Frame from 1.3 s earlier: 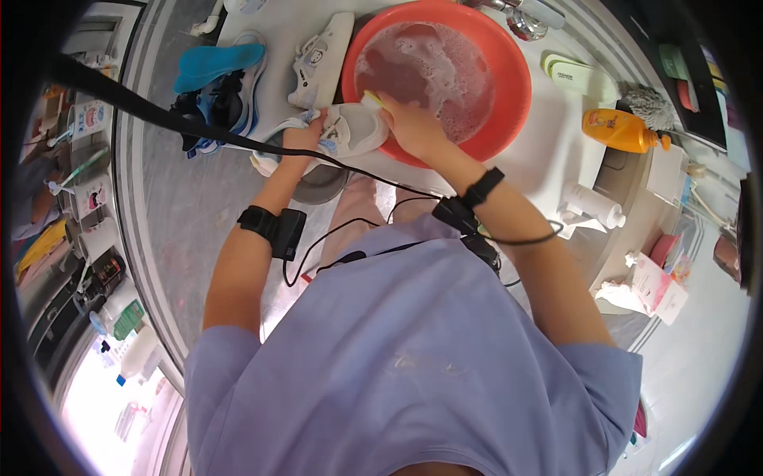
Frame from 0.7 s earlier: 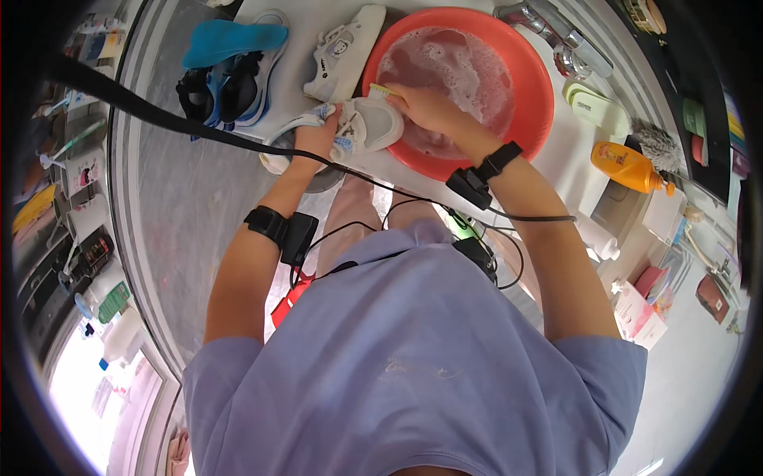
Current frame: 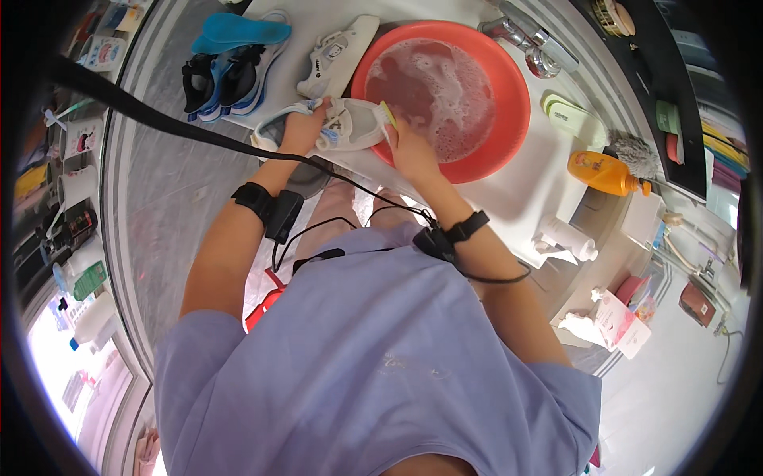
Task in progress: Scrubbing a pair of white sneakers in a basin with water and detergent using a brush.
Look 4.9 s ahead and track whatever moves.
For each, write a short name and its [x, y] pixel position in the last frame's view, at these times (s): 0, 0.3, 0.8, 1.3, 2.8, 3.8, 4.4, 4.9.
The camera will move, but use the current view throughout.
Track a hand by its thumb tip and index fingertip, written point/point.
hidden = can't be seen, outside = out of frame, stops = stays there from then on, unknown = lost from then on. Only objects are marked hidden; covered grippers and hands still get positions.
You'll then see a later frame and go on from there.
white sneaker with pale blue trim: [325, 126] [328, 124] [322, 118] [328, 119] [371, 104] [407, 93] [356, 93] [332, 115]
yellow-green scrub brush: [393, 125] [397, 109] [381, 108] [368, 137] [443, 74] [464, 88] [430, 94] [399, 105]
left hand: [329, 101]/[324, 113] [327, 103]/[321, 118] [312, 98]/[320, 113] [314, 92]/[331, 88] [361, 52]/[379, 52] [407, 59]/[426, 70] [403, 95]/[392, 85] [379, 132]/[377, 106]
right hand: [388, 128]/[393, 108] [390, 107]/[396, 103] [379, 107]/[389, 98] [369, 126]/[381, 113] [435, 65]/[456, 41] [444, 70]/[458, 34] [427, 94]/[440, 63] [391, 107]/[404, 86]

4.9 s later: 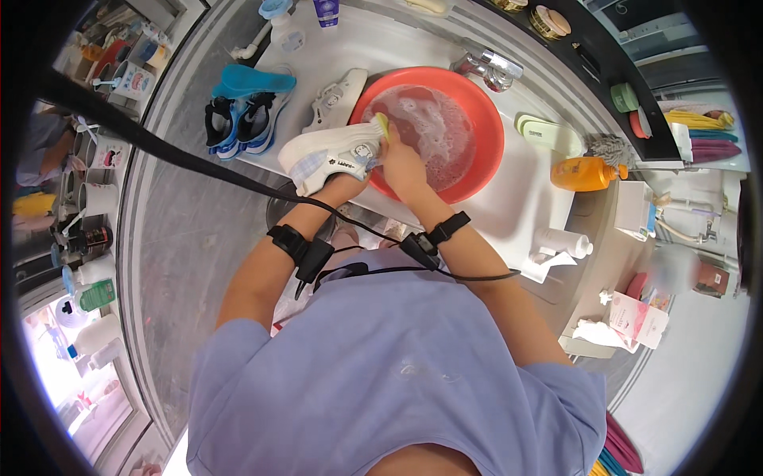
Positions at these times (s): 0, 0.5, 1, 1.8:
white sneaker with pale blue trim: [334, 154] [348, 138] [358, 146] [398, 135]
yellow-green scrub brush: [390, 140] [397, 142] [424, 159] [450, 137]
left hand: [374, 166]/[371, 144] [378, 164]/[381, 140] [340, 128]/[344, 124] [396, 104]/[402, 109]
right hand: [383, 141]/[392, 124] [388, 143]/[394, 123] [411, 139]/[413, 128] [429, 116]/[436, 90]

